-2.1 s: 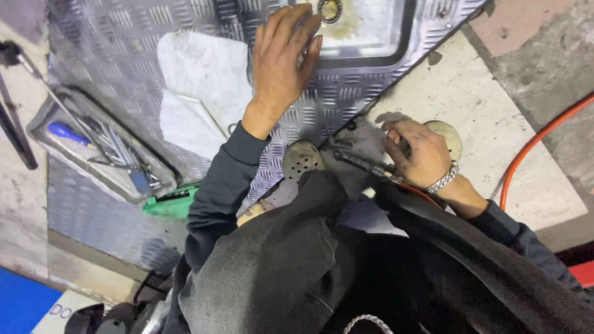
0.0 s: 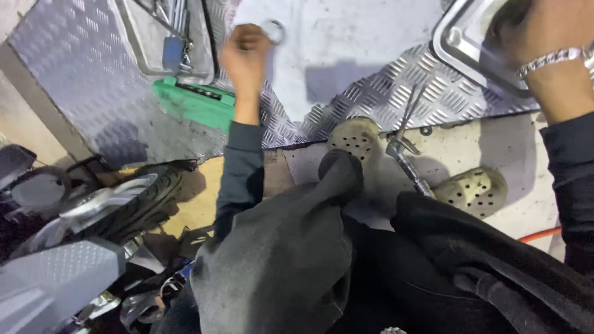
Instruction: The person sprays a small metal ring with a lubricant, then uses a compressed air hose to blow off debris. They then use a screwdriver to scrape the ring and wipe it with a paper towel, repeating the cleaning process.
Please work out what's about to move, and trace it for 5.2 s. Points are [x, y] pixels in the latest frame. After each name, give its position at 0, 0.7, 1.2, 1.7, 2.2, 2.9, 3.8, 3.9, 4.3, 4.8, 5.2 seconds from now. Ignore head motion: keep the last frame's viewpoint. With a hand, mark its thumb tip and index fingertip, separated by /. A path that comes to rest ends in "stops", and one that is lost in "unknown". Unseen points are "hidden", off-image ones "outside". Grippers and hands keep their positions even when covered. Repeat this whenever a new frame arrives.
small metal bearing ring: hidden hidden [506, 51] [381, 6] outside outside hidden hidden hidden hidden hidden
white paper towel with grease stains: [362, 37] [362, 37] [375, 16] [357, 5] outside [358, 12] [357, 6] [357, 7] [360, 10] [360, 4] [359, 4]
left hand: [256, 42]/[260, 31] [265, 33]/[260, 29] outside unknown

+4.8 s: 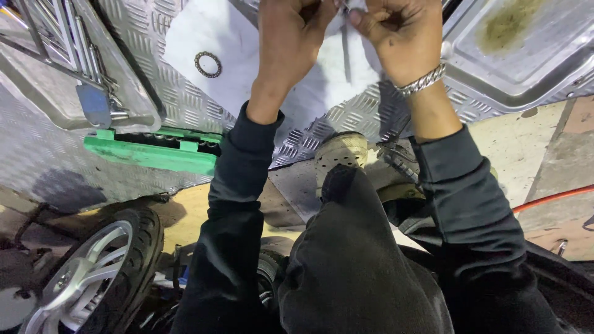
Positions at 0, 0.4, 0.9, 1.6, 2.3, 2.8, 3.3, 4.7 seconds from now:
small metal bearing ring: hidden hidden [349, 0] [345, 12] [340, 25] [350, 4] hidden [350, 10]
white paper towel with grease stains: [343, 56] [341, 54] [343, 51] [335, 54] [333, 54] [335, 53] [333, 49] [346, 49]
left hand: outside/[306, 26] [341, 7]/[335, 12] outside/[297, 23] [341, 9]/[329, 14] [332, 17]/[333, 20] [332, 6]/[325, 2] [346, 10]/[317, 20] [347, 3]/[312, 24]
right hand: [352, 7]/[387, 30] [357, 6]/[380, 21] [372, 13]/[376, 9] [360, 1]/[360, 12] [355, 4]/[349, 6] [353, 15]/[387, 38] [361, 11]/[354, 5] [390, 9]/[395, 7]

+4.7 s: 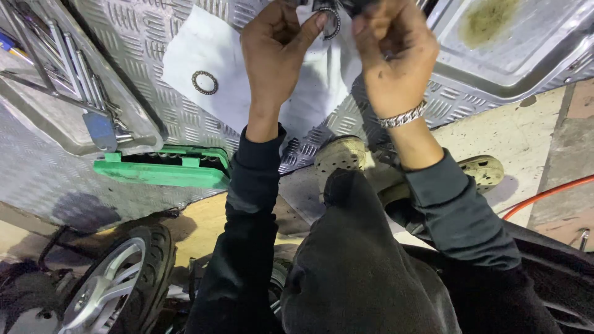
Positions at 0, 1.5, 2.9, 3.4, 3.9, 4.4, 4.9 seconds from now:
small metal bearing ring: [327, 23] [333, 23] [509, 27] [500, 24] [505, 22] hidden hidden
white paper towel with grease stains: [327, 60] [321, 59] [342, 47] stops
left hand: [323, 17]/[292, 40] [317, 32]/[323, 35] [332, 30]/[321, 33] [329, 24]/[298, 46] stops
right hand: [365, 19]/[368, 17] [342, 24]/[347, 20] [482, 67]/[495, 53] [453, 68]/[491, 18] [451, 76]/[482, 23] [468, 66]/[516, 6] [461, 72]/[496, 14]

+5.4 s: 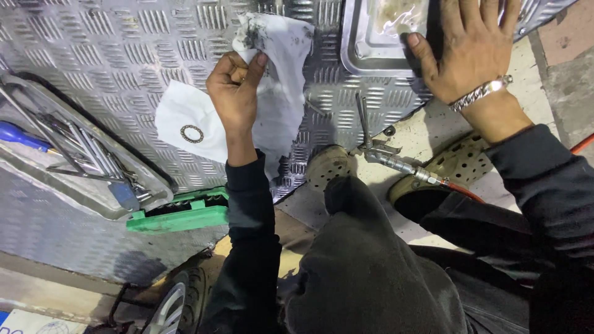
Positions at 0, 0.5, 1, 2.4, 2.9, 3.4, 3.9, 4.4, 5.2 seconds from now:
small metal bearing ring: hidden [400, 7] hidden [389, 15] [399, 13] [411, 18] [422, 22] [379, 65] [282, 81]
white paper towel with grease stains: [279, 74] [279, 74] [279, 75] [279, 74] [281, 74] [281, 73] [280, 78] [260, 65] [253, 96]
left hand: [261, 58]/[246, 79] [260, 58]/[245, 79] [261, 58]/[245, 79] [261, 58]/[244, 81] [263, 56]/[245, 81] [262, 57]/[246, 82] [263, 60]/[246, 86] [242, 77]/[240, 59] [240, 81]/[250, 60]
right hand: [406, 33]/outside [383, 64]/[400, 2] [387, 58]/outside [389, 61]/[403, 12] [392, 30]/[409, 22] unknown

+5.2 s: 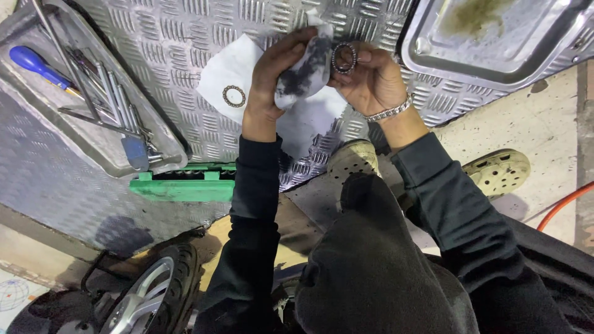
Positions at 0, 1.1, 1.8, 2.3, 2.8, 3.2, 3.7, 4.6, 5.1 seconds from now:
small metal bearing ring: [344, 58] [311, 53] hidden hidden hidden hidden hidden hidden [331, 55]
white paper towel with grease stains: [306, 70] [298, 68] [314, 71] [322, 72] [319, 72] [326, 73] [330, 69] [329, 69] [332, 55]
left hand: [300, 51]/[312, 32] [295, 67]/[293, 53] [305, 57]/[292, 54] [309, 66]/[317, 54] [306, 59]/[307, 61] [312, 65]/[317, 51] [317, 58]/[319, 54] [328, 63]/[323, 56] [324, 60]/[312, 60]
right hand: [357, 59]/[364, 66] [318, 57]/[326, 62] [334, 66]/[327, 50] [335, 58]/[331, 48] [324, 63]/[333, 61] [339, 49]/[336, 54] [350, 52]/[341, 54] [344, 45]/[340, 55] [344, 73]/[340, 52]

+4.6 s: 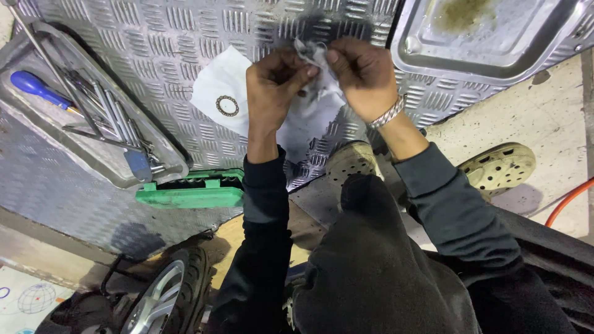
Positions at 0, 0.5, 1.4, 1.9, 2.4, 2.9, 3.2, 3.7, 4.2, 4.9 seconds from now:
small metal bearing ring: hidden [317, 62] [338, 54] [321, 60] [400, 66] [574, 56] [542, 30] outside outside outside
white paper towel with grease stains: [319, 72] [321, 58] [303, 53] [316, 55] [279, 55] stops
left hand: [314, 70]/[309, 62] [310, 66]/[297, 68] [282, 59]/[281, 63] [309, 72]/[307, 77] [378, 88]/[372, 60] [550, 63]/[542, 55] [526, 40]/[516, 29] [571, 9]/outside [589, 10]/[564, 2] outside
right hand: [329, 50]/[326, 60] [331, 78]/[325, 57] [344, 55]/[344, 54] [325, 65]/[322, 55] [411, 58]/[416, 59] outside outside [576, 162]/outside [532, 154]/outside [566, 143]/outside

